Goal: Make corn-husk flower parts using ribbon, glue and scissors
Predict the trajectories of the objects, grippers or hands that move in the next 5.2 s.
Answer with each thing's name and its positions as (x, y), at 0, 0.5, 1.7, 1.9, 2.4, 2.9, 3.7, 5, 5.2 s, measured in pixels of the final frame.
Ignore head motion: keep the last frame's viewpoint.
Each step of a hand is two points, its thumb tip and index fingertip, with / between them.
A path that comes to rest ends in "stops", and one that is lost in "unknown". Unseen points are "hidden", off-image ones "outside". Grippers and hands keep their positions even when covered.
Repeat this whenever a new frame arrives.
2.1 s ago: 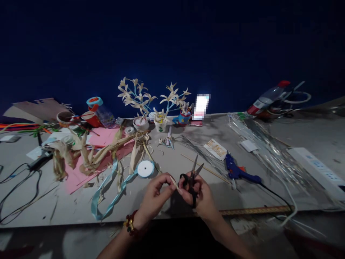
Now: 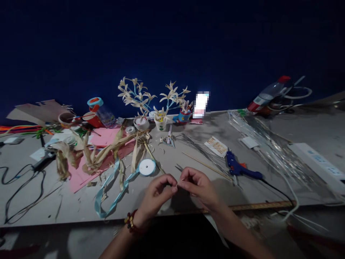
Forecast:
small corn-husk petal: (177, 186) (176, 183) (180, 179) (184, 180) (180, 183) (182, 181) (178, 182) (178, 180) (181, 180)
left hand: (177, 186)/(175, 190) (174, 183)/(174, 189) (174, 180)/(177, 184) (174, 181)/(178, 184) (174, 183)/(177, 189) (172, 182)/(175, 188) (172, 183)/(174, 189) (169, 180)/(171, 184) (169, 179)/(172, 181)
right hand: (178, 182)/(183, 184) (179, 183)/(180, 189) (186, 179)/(186, 183) (182, 180)/(180, 182) (185, 180)/(183, 183) (180, 181)/(178, 183) (180, 180)/(179, 184) (185, 181)/(182, 185) (189, 178)/(187, 183)

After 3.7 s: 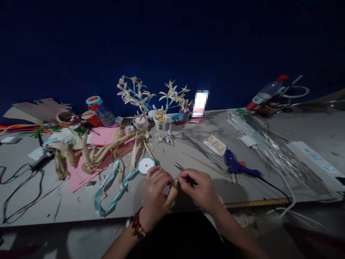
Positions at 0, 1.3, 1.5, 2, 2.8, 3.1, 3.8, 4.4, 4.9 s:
small corn-husk petal: (177, 180) (177, 178) (180, 178) (182, 180) (182, 180) (190, 175) (179, 179) (177, 184) (182, 191)
left hand: (171, 181)/(173, 187) (168, 178)/(170, 182) (169, 177)/(171, 179) (175, 179)/(178, 183) (173, 180)/(176, 185) (169, 179)/(173, 184) (171, 179)/(173, 187) (171, 185)/(174, 190) (182, 195)/(178, 196)
right hand: (180, 178)/(178, 182) (184, 179)/(181, 183) (188, 176)/(186, 181) (183, 180)/(181, 180) (180, 179)/(179, 182) (194, 171)/(192, 174) (183, 177)/(181, 179) (181, 182)/(180, 184) (187, 192)/(181, 181)

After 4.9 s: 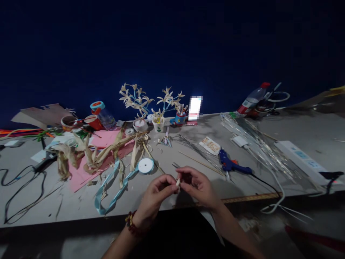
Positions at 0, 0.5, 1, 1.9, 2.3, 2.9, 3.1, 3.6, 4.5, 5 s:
black-handled scissors: (183, 171) (183, 171) (189, 176) (184, 185) (183, 184) (183, 182) (186, 180) (192, 171) stops
small corn-husk petal: (178, 183) (178, 176) (173, 173) (169, 169) (168, 168) (168, 167) (169, 167) (168, 166) (167, 167) (169, 171)
left hand: (177, 185)/(174, 188) (177, 179)/(175, 181) (174, 175)/(170, 176) (170, 173)/(168, 172) (170, 171)/(167, 171) (171, 170)/(167, 171) (171, 170)/(169, 171) (168, 166)/(166, 170) (169, 167)/(166, 168) (169, 170)/(167, 170)
right hand: (182, 183)/(177, 174) (183, 173)/(182, 178) (200, 183)/(195, 179) (183, 195)/(187, 188) (186, 193)/(186, 187) (187, 190)/(187, 187) (188, 185)/(191, 187) (198, 177)/(200, 175) stops

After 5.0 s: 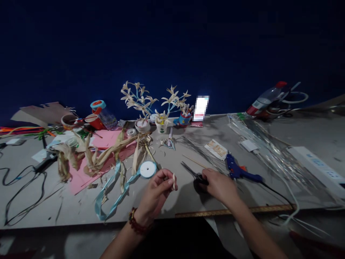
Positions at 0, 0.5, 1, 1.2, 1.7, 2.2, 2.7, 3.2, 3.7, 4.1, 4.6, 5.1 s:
small corn-husk petal: (174, 181) (176, 189) (177, 180) (176, 180) (179, 181) (179, 179) (177, 184) (174, 182) (176, 181) (176, 182) (187, 178) (181, 179)
left hand: (174, 180)/(172, 179) (178, 185)/(178, 182) (176, 179)/(174, 187) (174, 180)/(175, 187) (176, 181)/(178, 186) (173, 184)/(175, 192) (173, 185)/(173, 192) (172, 182)/(171, 191) (172, 181)/(173, 187) stops
right hand: (204, 183)/(205, 181) (182, 187)/(179, 181) (182, 176)/(181, 181) (179, 179)/(179, 184) (182, 178)/(183, 184) (185, 177)/(184, 181) (180, 182)/(180, 187) (177, 182)/(177, 187) (180, 178)/(179, 184) (180, 180)/(179, 184) (189, 177)/(187, 181) (184, 178)/(183, 184)

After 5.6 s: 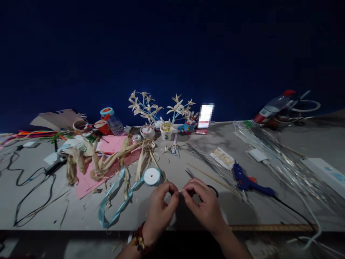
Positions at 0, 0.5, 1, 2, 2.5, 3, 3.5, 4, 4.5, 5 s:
black-handled scissors: (199, 184) (199, 184) (199, 184) (199, 184) (199, 184) (199, 184) (202, 187) (202, 196) (191, 202) (190, 200)
small corn-husk petal: (180, 191) (177, 188) (179, 188) (181, 187) (176, 185) (175, 189) (174, 184) (173, 185) stops
left hand: (176, 191)/(177, 197) (173, 188)/(174, 196) (174, 185)/(174, 194) (178, 192)/(178, 195) (177, 190)/(173, 191) (175, 190)/(173, 190) (177, 187)/(174, 189) (174, 187)/(171, 188) stops
right hand: (185, 189)/(184, 194) (181, 188)/(179, 191) (183, 187)/(180, 191) (182, 190)/(183, 194) (180, 194)/(181, 196) (179, 196)/(179, 197) (212, 198)/(210, 194) (206, 206)/(206, 202) (197, 214)/(196, 203) (198, 212)/(197, 203)

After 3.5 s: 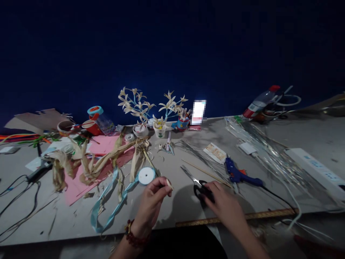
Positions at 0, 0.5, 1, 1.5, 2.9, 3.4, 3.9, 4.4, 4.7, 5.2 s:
black-handled scissors: (196, 183) (197, 193) (186, 200) (185, 197) (196, 184) (198, 182) (190, 181) stops
small corn-husk petal: (169, 183) (167, 184) (166, 186) (167, 186) (168, 186) (170, 190) (170, 187) (172, 164) (172, 158) (161, 155)
left hand: (171, 186)/(169, 188) (168, 186)/(166, 188) (168, 191)/(165, 189) (168, 192)/(166, 190) (169, 188)/(167, 190) (169, 192)/(169, 190) (173, 190)/(171, 192) (160, 180)/(162, 184) (162, 182)/(165, 186) (162, 184)/(165, 187)
right hand: (206, 192)/(205, 189) (201, 201)/(201, 198) (192, 211)/(191, 199) (194, 208)/(192, 200) (206, 191)/(207, 188) (194, 188)/(197, 186) (174, 184)/(173, 189) (173, 162)/(172, 165) (175, 154)/(174, 153) (165, 155)/(165, 156)

